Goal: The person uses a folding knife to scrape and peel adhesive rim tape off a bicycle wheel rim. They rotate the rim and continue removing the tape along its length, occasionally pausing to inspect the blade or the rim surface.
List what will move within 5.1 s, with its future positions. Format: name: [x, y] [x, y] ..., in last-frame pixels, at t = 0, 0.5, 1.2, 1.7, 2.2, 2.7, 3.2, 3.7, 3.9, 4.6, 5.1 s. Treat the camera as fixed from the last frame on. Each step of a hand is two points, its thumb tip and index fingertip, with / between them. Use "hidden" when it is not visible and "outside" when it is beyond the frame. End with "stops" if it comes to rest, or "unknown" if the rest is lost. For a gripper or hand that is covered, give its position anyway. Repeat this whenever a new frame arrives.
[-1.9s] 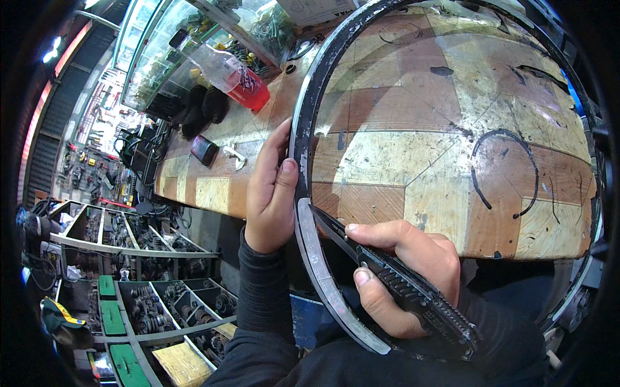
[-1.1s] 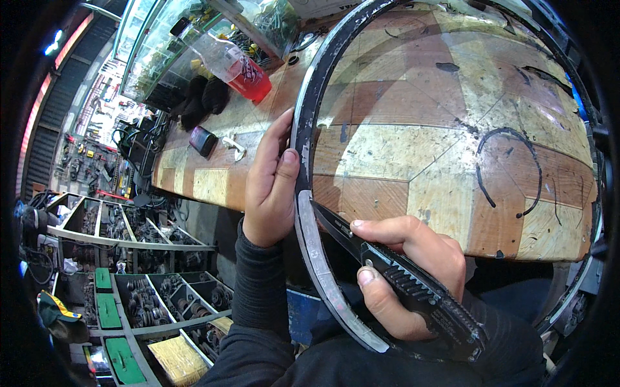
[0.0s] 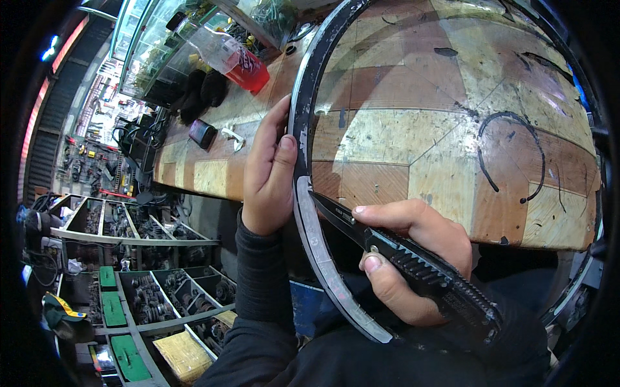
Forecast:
black folding knife: [409, 261] [414, 260] [414, 258] [411, 260] [406, 265] [407, 264] [405, 264] [393, 280] [388, 280] [378, 286] [378, 288]
right hand: [374, 262]/[364, 213] [373, 257]/[364, 211] [374, 257]/[362, 211] [373, 256]/[365, 210] [363, 263]/[359, 215] [366, 262]/[361, 213] [363, 261]/[360, 214] [358, 271]/[359, 226] [355, 273]/[354, 227] [354, 282]/[352, 237] [359, 282]/[353, 236]

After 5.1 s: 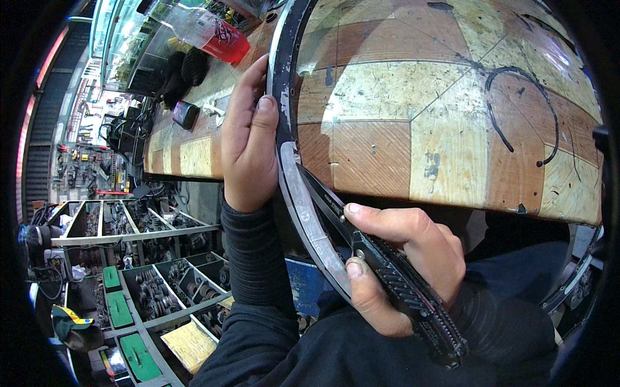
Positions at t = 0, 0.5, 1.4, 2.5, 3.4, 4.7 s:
black folding knife: [386, 269] [395, 279] [417, 292] [428, 314] [482, 266] [519, 308]
black bicycle wheel rim: [287, 128] [288, 126] [287, 124] [281, 120] [279, 121] [285, 161]
left hand: [268, 95]/[269, 58] [265, 93]/[268, 57] [265, 90]/[269, 52] [255, 86]/[264, 53] [255, 90]/[252, 54] [266, 158]/[289, 146]
right hand: [361, 261]/[351, 206] [361, 275]/[362, 224] [388, 300]/[382, 256] [404, 322]/[394, 288] [485, 297]/[475, 223] [519, 319]/[516, 279]

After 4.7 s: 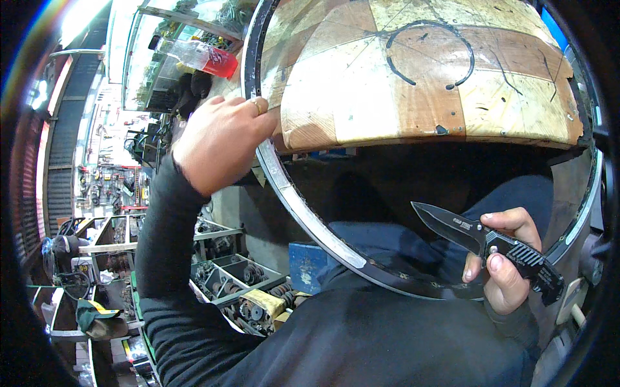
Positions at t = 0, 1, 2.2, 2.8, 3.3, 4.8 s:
black folding knife: [492, 246] [494, 244] [492, 241] [491, 240] [496, 235] [335, 105]
black bicycle wheel rim: [260, 135] [256, 114] stops
thin whitish tape strip: [291, 193] [286, 194] [366, 304] [284, 338] [194, 111] [216, 119]
left hand: [249, 136]/[264, 126] [272, 192]/[269, 188] [368, 356]/[377, 340] [179, 357]/[193, 359] [171, 114]/[172, 106] [220, 112]/[209, 108]
right hand: [492, 257]/[484, 216] [496, 256]/[487, 215] [496, 253]/[486, 211] [497, 251]/[487, 209] [503, 247]/[493, 208] [306, 132]/[298, 84]

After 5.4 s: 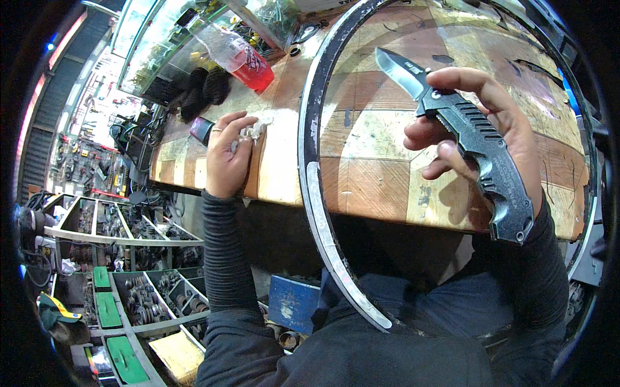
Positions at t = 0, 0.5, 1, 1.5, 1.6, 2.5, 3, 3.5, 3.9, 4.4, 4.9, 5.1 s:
black folding knife: [465, 131] [469, 140] [461, 137] [465, 126] [472, 119] [473, 115] [470, 129] [471, 127] [454, 133] [456, 111] [462, 117] [386, 125]
crumpled white tape wad: [252, 130] [194, 182] [208, 249] [281, 282] [308, 286] hidden hidden hidden hidden hidden hidden hidden
left hand: [244, 137]/[249, 124] [193, 180]/[184, 164] [208, 210]/[209, 195] [277, 252]/[279, 242] [299, 255]/[311, 255] [390, 240]/[378, 222] [360, 279]/[355, 254] [342, 288]/[341, 280] [346, 280]/[338, 284] [353, 278]/[356, 274] [287, 245]/[301, 234] [260, 222]/[247, 187]
right hand: [433, 144]/[424, 77] [453, 134]/[435, 85] [443, 145]/[431, 91] [446, 147]/[441, 83] [453, 141]/[451, 76] [458, 136]/[455, 78] [451, 152]/[450, 90] [453, 138]/[446, 92] [443, 146]/[433, 102] [466, 109]/[456, 94] [456, 126]/[435, 82] [418, 137]/[392, 100]

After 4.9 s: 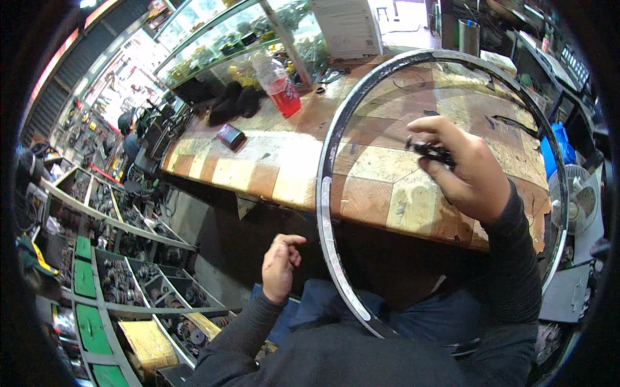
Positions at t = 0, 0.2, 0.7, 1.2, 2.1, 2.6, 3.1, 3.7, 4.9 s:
black folding knife: [433, 153] [381, 154] [356, 185] [356, 185] [354, 184] [358, 193] [361, 189] [386, 206] [384, 206]
left hand: [285, 245]/[298, 239] [274, 214]/[265, 187] [322, 188]/[316, 159] stops
right hand: [429, 159]/[417, 128] [402, 165]/[387, 138] [397, 222]/[373, 186] [401, 219]/[375, 188] [398, 219]/[373, 188] [396, 229]/[374, 195] [406, 225]/[381, 193] [396, 229]/[372, 206] [394, 228]/[372, 205]

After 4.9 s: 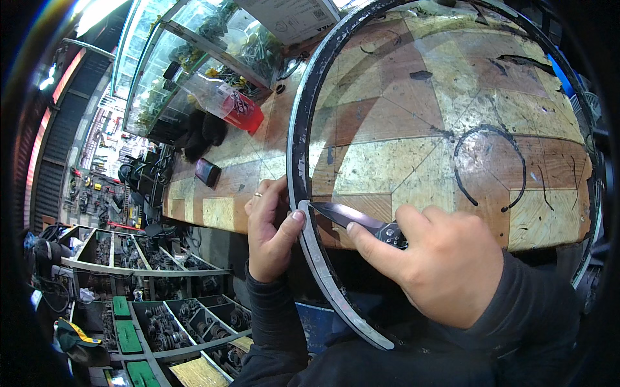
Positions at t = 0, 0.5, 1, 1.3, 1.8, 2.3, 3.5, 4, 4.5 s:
black folding knife: [383, 230] [385, 229] [385, 230] [393, 219] [432, 128] [429, 136] [389, 176] [391, 177] [387, 184]
left hand: [303, 214]/[294, 179] [303, 214]/[295, 179] [305, 213]/[295, 174] [281, 213]/[270, 171] [304, 200]/[309, 197] [251, 173]/[257, 160] [310, 215]/[275, 160] [308, 214]/[271, 156] [308, 213]/[270, 156]
right hand: [401, 256]/[367, 232] [401, 253]/[366, 232] [403, 255]/[367, 232] [413, 240]/[373, 220] [451, 161]/[419, 123] [440, 163]/[411, 137] [421, 197]/[379, 176] [419, 200]/[371, 177] [412, 206]/[370, 182]

